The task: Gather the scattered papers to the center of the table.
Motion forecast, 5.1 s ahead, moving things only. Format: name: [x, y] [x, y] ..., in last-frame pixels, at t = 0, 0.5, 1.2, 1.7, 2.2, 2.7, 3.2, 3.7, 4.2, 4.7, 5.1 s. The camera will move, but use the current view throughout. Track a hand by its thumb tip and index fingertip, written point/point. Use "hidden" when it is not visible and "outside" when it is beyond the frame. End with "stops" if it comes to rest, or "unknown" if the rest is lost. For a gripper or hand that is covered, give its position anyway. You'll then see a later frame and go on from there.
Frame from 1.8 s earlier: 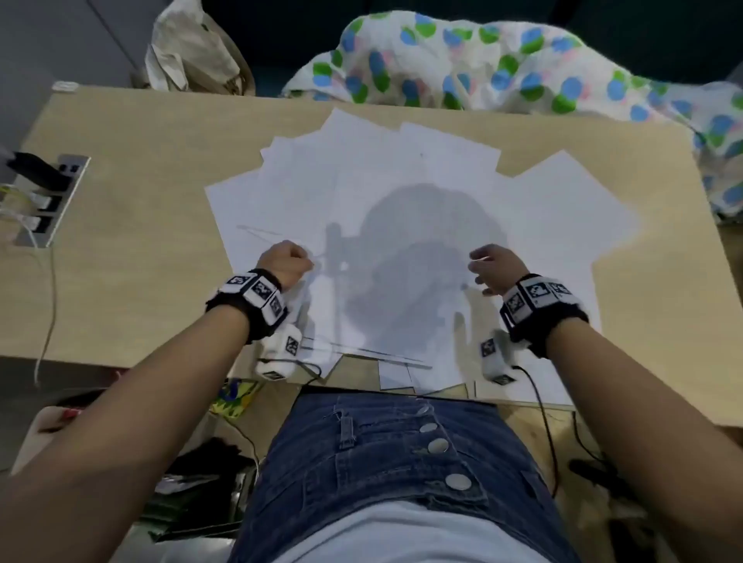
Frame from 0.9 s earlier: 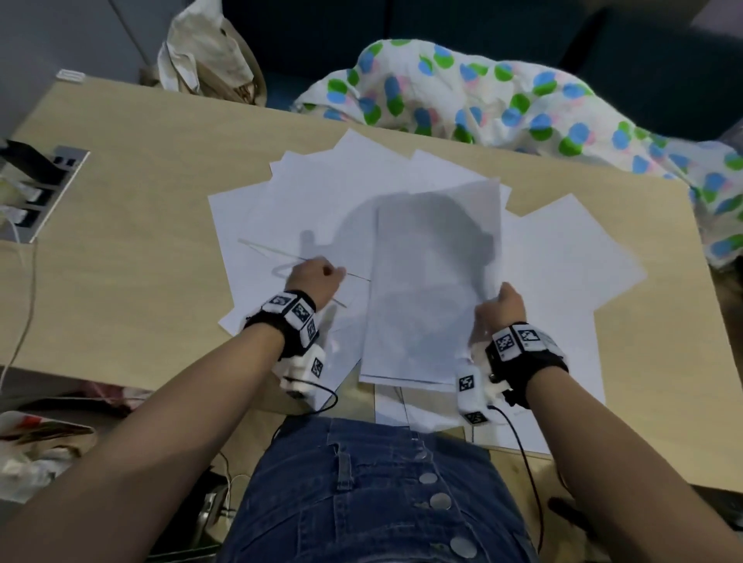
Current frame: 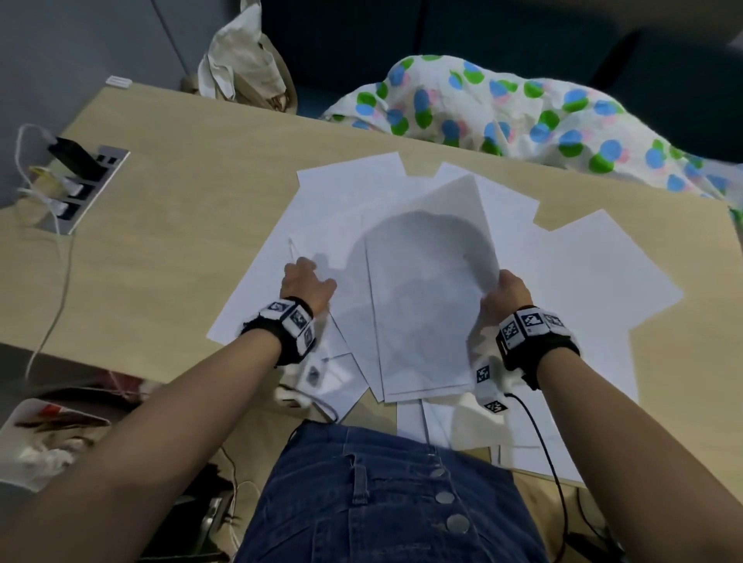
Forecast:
stack of white paper sheets: [430, 296] [410, 306] [492, 265] [428, 313] [416, 307] [454, 301] [451, 307] [459, 306] [458, 308] [451, 308] [444, 306]
few white paper sheets: hidden hidden hidden hidden hidden [341, 230] [348, 243] [348, 245] [362, 232] [307, 156] hidden
left hand: [332, 279]/[315, 267] [332, 288]/[333, 287] [357, 284]/[334, 254] [349, 297]/[335, 292] [353, 289]/[331, 283] [312, 291]/[267, 273] [310, 288]/[300, 259] [310, 268]/[303, 268] [330, 248]/[321, 245] [240, 155]/[241, 158] [356, 269]/[345, 268]
right hand: [494, 297]/[494, 289] [463, 297]/[464, 288] [534, 299]/[538, 284] [478, 324]/[476, 324] [461, 318]/[466, 312] [510, 317]/[506, 306] [511, 328]/[511, 324] [514, 323]/[513, 325] [519, 320]/[520, 319] [512, 318]/[515, 321] [508, 289]/[508, 307]

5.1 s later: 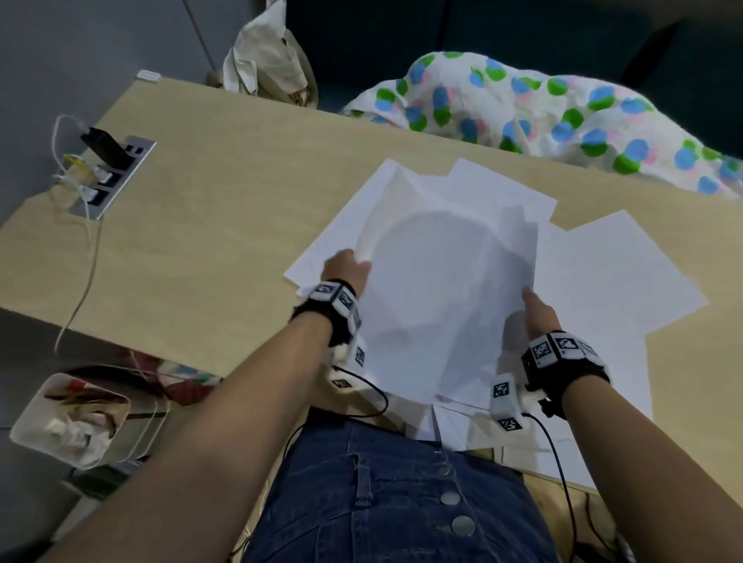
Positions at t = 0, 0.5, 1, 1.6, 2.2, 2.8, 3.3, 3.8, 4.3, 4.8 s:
stack of white paper sheets: [453, 302] [457, 312] [451, 316] [466, 308] [484, 301] [476, 301] [538, 241] [520, 277] [482, 300] [473, 290]
fanned white paper sheets: [342, 232] [342, 232] [342, 232] [342, 232] [373, 250] [363, 186] [377, 238] [389, 308] [360, 256] [380, 113]
left hand: [367, 261]/[356, 261] [384, 269]/[364, 264] [349, 265]/[358, 270] [393, 268]/[382, 287] [370, 236]/[336, 242] [330, 138]/[341, 124] [328, 163]/[328, 159] [364, 276]/[358, 255] [345, 182]/[340, 180] [314, 103]/[298, 84]
right hand: [519, 286]/[519, 305] [521, 328]/[523, 318] [513, 322]/[517, 324] [520, 317]/[516, 307] [544, 321]/[538, 310] [537, 314]/[532, 304] [601, 289]/[599, 275] [595, 300]/[591, 294] [546, 318]/[548, 313] [547, 308]/[545, 302]

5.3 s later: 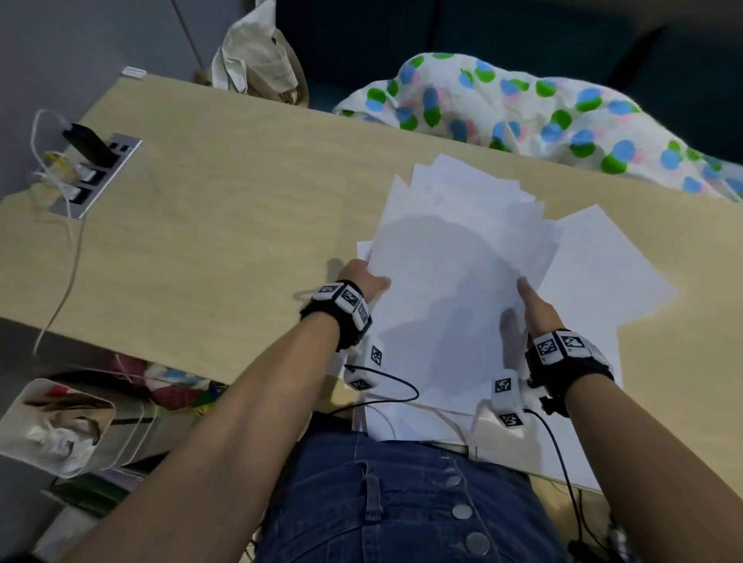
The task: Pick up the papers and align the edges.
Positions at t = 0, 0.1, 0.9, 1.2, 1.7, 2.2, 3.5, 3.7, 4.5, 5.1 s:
stack of white paper sheets: [453, 296] [455, 299] [458, 226] [472, 119] [464, 128] [473, 148] [424, 286] [428, 291] [459, 85] [455, 97]
left hand: [389, 279]/[376, 274] [401, 276]/[389, 252] [392, 237]/[381, 222] [388, 168]/[367, 164] [402, 159]/[383, 139] [403, 150]/[389, 127] [363, 263]/[358, 241] [381, 233]/[389, 209] [408, 126]/[375, 98] [391, 131]/[378, 114]
right hand: [517, 282]/[522, 303] [499, 287]/[516, 305] [495, 272]/[501, 254] [504, 206]/[514, 183] [497, 189]/[516, 170] [514, 160]/[532, 154] [477, 303]/[476, 298] [485, 282]/[482, 279] [503, 170]/[540, 135] outside

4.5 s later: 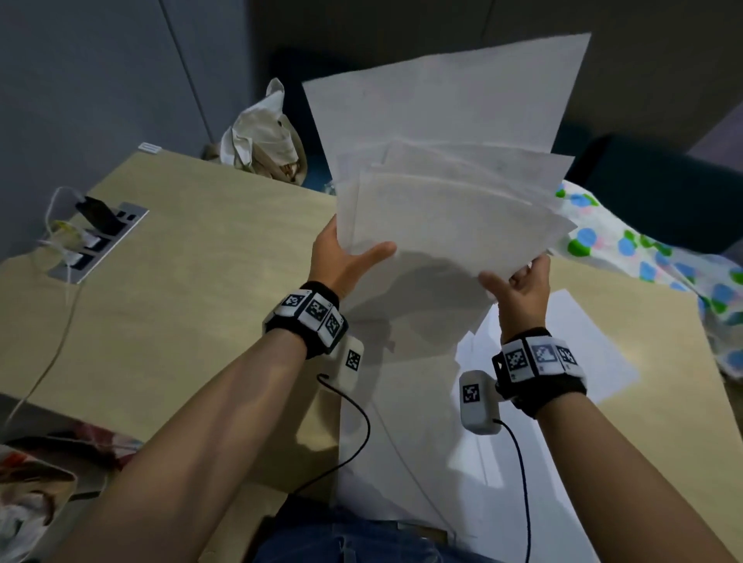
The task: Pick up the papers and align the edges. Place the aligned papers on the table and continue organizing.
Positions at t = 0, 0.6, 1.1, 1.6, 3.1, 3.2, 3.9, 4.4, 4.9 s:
stack of white paper sheets: [441, 209] [437, 223] [413, 256] [409, 263] [369, 349] [362, 361] [358, 347] [371, 364] [368, 372]
bunch of white paper sheets: hidden hidden hidden hidden [500, 420] [494, 423] [477, 396] [503, 430] [487, 407]
left hand: [398, 240]/[370, 212] [383, 238]/[372, 222] [383, 245]/[373, 228] [377, 248]/[368, 231] [308, 322]/[310, 317] [303, 337]/[302, 338] [307, 334]/[308, 324] [319, 341]/[325, 338] [316, 359]/[316, 352]
right hand: [479, 276]/[509, 251] [534, 155]/[529, 157] [451, 206]/[474, 141] [468, 214]/[507, 145] [458, 387]/[496, 396] [448, 394]/[478, 393] [528, 387]/[531, 382] [525, 439]/[585, 441] [539, 394]/[535, 391]

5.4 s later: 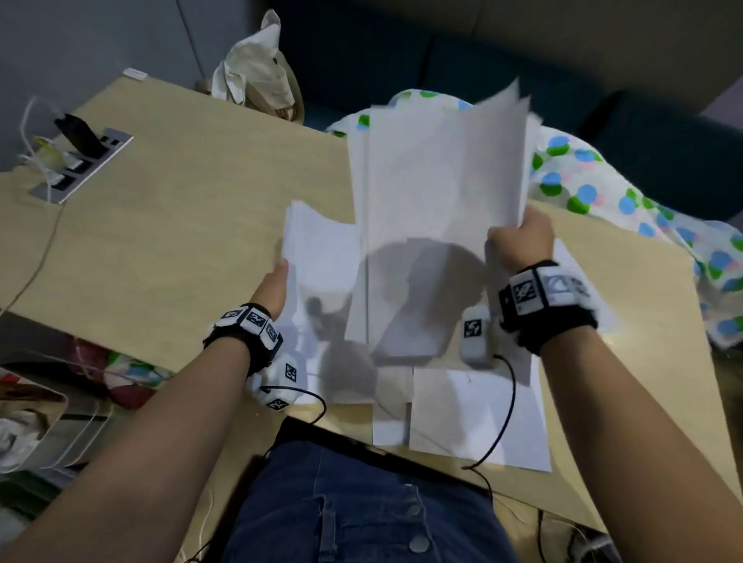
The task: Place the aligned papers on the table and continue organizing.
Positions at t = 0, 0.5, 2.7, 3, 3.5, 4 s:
stack of white paper sheets: [323, 302] [345, 312] [350, 314] [352, 317] [344, 291] [323, 299]
few white paper sheets: [482, 412] [482, 412] [499, 353] [481, 365] [517, 286] [446, 352]
left hand: [290, 252]/[285, 272] [304, 267]/[288, 274] [298, 299]/[290, 289] [298, 299]/[292, 289] [296, 274]/[293, 253] [271, 280]/[269, 260]
right hand: [499, 229]/[497, 213] [403, 302]/[441, 278] [547, 351]/[552, 355] [489, 367]/[552, 350] [577, 286]/[577, 294] [495, 334]/[505, 336]

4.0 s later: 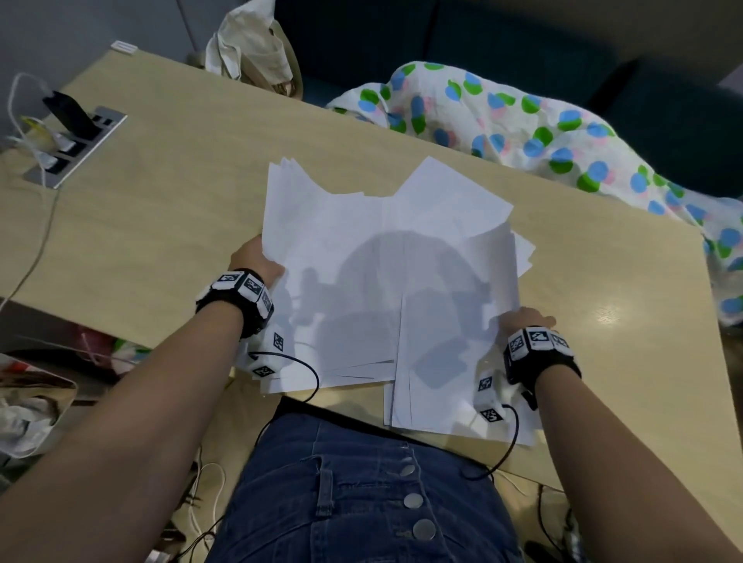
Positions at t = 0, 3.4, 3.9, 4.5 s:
stack of white paper sheets: [331, 284] [337, 298] [343, 296] [365, 303]
loose white paper sheets: [453, 207] [431, 211] [466, 209] [526, 200]
left hand: [278, 266]/[274, 245] [286, 273]/[281, 265] [288, 277]/[276, 265] [318, 217]/[308, 250]
right hand: [506, 317]/[515, 319] [429, 263]/[432, 260] [498, 239]/[505, 238] [533, 237]/[538, 241]

